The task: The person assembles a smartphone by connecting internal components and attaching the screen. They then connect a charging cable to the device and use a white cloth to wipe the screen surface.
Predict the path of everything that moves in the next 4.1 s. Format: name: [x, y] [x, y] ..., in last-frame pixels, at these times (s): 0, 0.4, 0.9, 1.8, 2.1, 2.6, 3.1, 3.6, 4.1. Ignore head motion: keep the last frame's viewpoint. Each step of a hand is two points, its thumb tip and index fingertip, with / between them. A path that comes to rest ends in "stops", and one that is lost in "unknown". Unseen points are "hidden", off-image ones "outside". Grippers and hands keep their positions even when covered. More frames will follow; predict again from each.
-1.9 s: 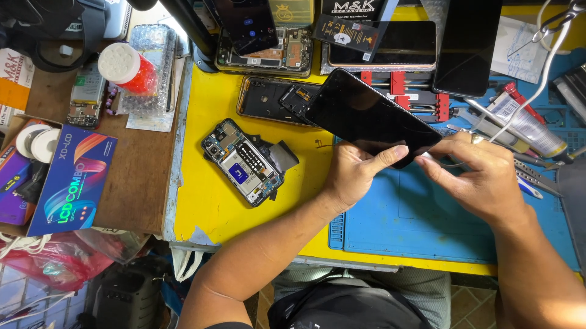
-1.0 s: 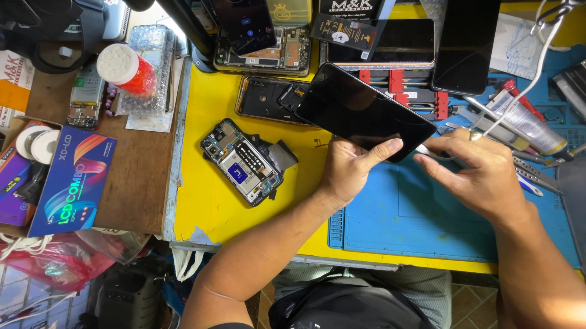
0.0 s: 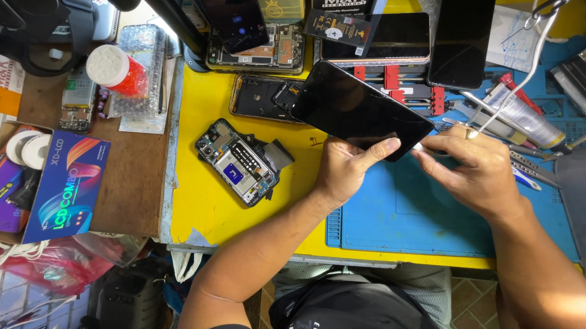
black smartphone with open back: [361, 111] [360, 112] [371, 122] [387, 145] [386, 144] [386, 144] stops
white charging cable: [510, 95] [512, 92] [523, 98] [527, 88] [516, 83] [514, 84] [511, 84] [509, 84] [506, 85]
left hand: [397, 146]/[397, 137] [397, 146]/[396, 138] [406, 153]/[404, 136] [406, 157]/[408, 145] [405, 158]/[407, 148] [405, 157]/[407, 147] [405, 155]/[405, 143] [404, 151]/[396, 129] [403, 152]/[401, 132]
right hand: [417, 151]/[421, 148] [417, 150]/[423, 148] [425, 167]/[435, 159] [452, 162]/[460, 155] stops

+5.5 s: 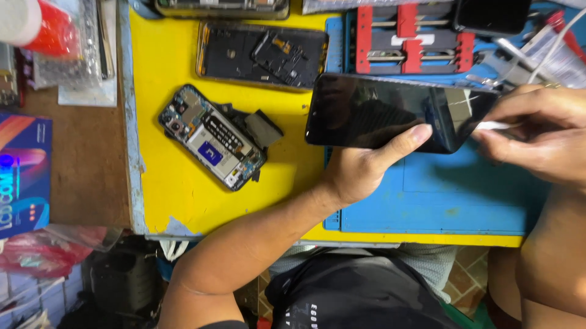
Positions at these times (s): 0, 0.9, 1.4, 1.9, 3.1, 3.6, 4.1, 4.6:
black smartphone with open back: [398, 113] [399, 114] [385, 104] [397, 116] [399, 116] [398, 113] [396, 114] [390, 115]
white charging cable: [549, 53] [544, 59] [522, 101] [507, 131] outside [482, 124] [562, 64] outside
left hand: [426, 135]/[433, 126] [426, 136]/[436, 130] [422, 136]/[428, 116] [420, 143]/[427, 145] [426, 135]/[433, 125] [420, 137]/[425, 126] [420, 135]/[427, 127] [405, 145]/[411, 129]

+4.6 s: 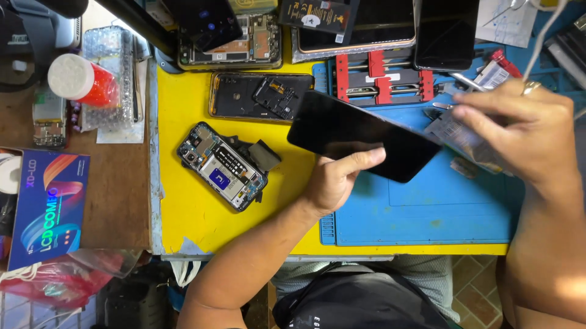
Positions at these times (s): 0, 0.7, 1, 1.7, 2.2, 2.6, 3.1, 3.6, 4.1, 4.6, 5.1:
black smartphone with open back: [363, 135] [368, 174] [380, 173] [395, 174] [395, 173] [392, 173] [376, 157] [386, 148] [388, 146] [355, 149] [308, 118]
white charging cable: [537, 48] [563, 64] stops
phone battery with yellow adhesive strips: hidden [358, 189] [369, 188] hidden hidden hidden [368, 177] [372, 172] [375, 169] [378, 165] [429, 99]
left hand: [377, 159]/[381, 146] [365, 132]/[404, 172] [380, 146]/[418, 154] [395, 155]/[417, 171] [398, 156]/[429, 150] [397, 156]/[426, 150] [382, 138]/[398, 109] [416, 161]/[377, 106] [415, 157]/[378, 105] [372, 125]/[369, 105] [268, 88]/[324, 74]
right hand: [455, 110]/[458, 98] [393, 154]/[397, 112] [425, 142]/[436, 111] [406, 176]/[414, 168] [404, 176]/[408, 168] [402, 176]/[407, 171] [398, 166]/[402, 158] [387, 189]/[377, 138] [383, 190]/[390, 154] [389, 163]/[396, 118] [436, 96]/[449, 50]

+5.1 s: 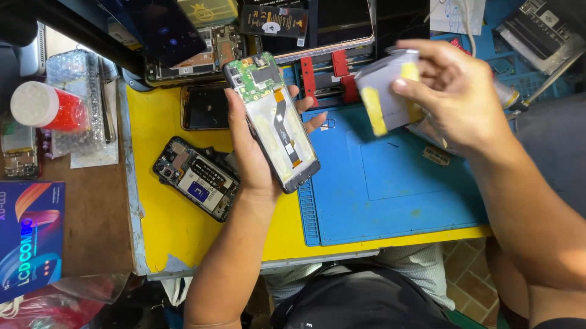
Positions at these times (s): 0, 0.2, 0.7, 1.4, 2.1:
black smartphone with open back: [272, 122] [260, 121] [318, 140] [339, 191] [346, 194]
phone battery with yellow adhesive strips: [392, 93] [350, 84] [335, 76] stops
white packet of cleaning cloths: [456, 16] [456, 16] [456, 16] [458, 15] [497, 25]
left hand: [228, 97]/[283, 79] [208, 100]/[266, 74] [288, 102]/[329, 111] [359, 158]/[327, 176] [361, 169]/[353, 154]
right hand: [396, 90]/[402, 45] [343, 80]/[333, 57] [369, 23]/[368, 23] [437, 28]/outside [510, 4]/outside

